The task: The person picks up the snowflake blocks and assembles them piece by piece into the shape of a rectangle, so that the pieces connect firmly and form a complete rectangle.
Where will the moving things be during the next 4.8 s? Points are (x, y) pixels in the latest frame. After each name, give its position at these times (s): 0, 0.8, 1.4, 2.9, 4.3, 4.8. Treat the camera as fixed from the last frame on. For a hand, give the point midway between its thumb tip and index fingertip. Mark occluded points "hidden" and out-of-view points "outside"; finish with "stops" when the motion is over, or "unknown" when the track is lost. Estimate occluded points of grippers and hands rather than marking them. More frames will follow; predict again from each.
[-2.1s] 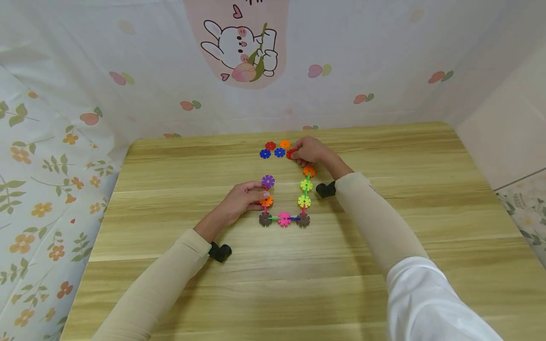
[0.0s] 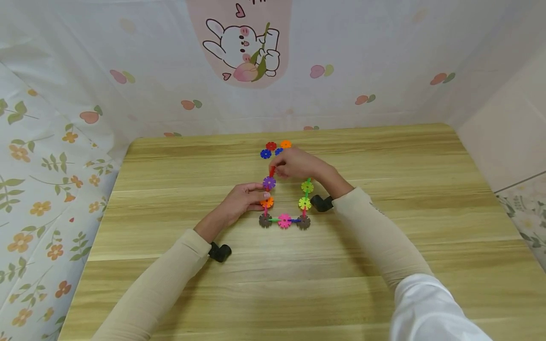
right hand: (277, 172) (268, 174) (267, 175) (269, 179) (286, 140) (286, 142)

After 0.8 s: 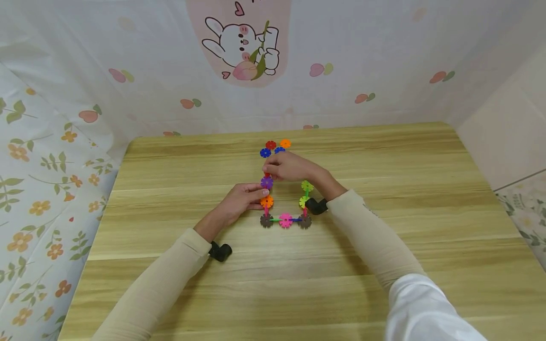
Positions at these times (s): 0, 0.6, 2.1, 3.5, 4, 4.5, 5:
right hand: (268, 172) (267, 174) (269, 178) (285, 139) (286, 141) (290, 147) (292, 150)

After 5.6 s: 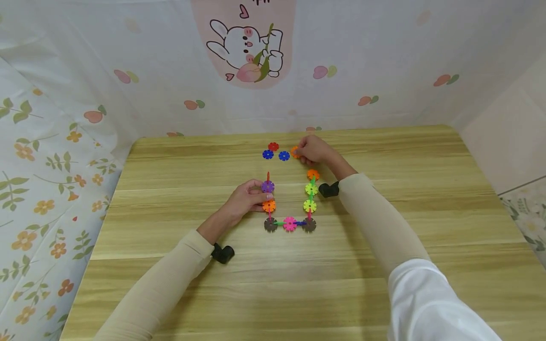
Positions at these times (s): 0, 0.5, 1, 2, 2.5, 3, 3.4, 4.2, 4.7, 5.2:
orange snowflake block: (296, 152) (295, 152) (287, 154) (270, 165) (268, 167) stops
right hand: (301, 153) (298, 153) (291, 155) (276, 166) (274, 170) (274, 172) (274, 171) (276, 174) (274, 174) (284, 165)

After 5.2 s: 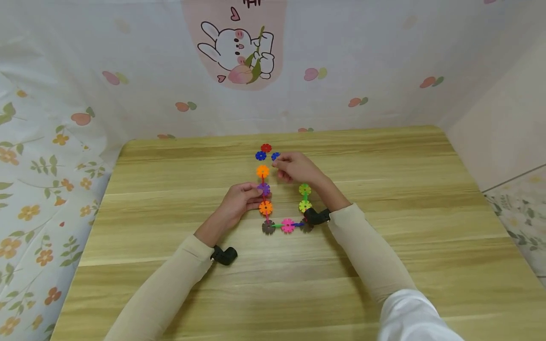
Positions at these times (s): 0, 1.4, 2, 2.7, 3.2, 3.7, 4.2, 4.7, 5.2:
right hand: (277, 166) (280, 155) (283, 160) (285, 160) (285, 161) (285, 160) (287, 160) (289, 158) (288, 162)

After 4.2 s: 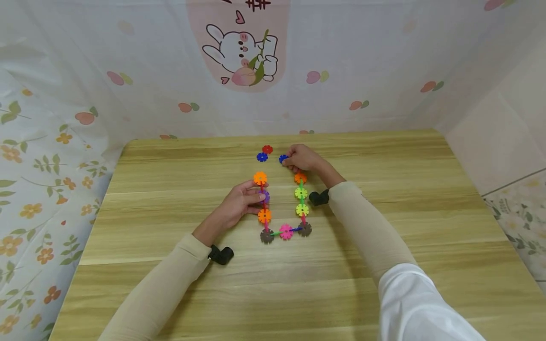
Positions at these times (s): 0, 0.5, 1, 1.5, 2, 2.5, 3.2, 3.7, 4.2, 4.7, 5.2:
blue snowflake block: (283, 159) (287, 156) (284, 162) (279, 171) (273, 178) (269, 180) (266, 182) (267, 182) stops
left hand: (269, 191) (268, 189) (265, 186) stops
right hand: (288, 162) (291, 159) (289, 164) (284, 174) (277, 181) (273, 183) (269, 188) (271, 186) (281, 176) (281, 155) (278, 151)

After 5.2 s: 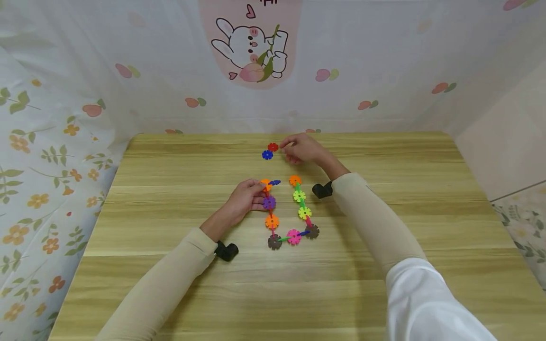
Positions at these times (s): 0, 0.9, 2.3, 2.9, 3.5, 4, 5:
red snowflake block: (273, 147) (273, 147) (289, 154) (294, 159) (296, 164) (292, 175) (285, 180)
right hand: (284, 149) (276, 145) (290, 160) (297, 161) (301, 167) (296, 177) (288, 182)

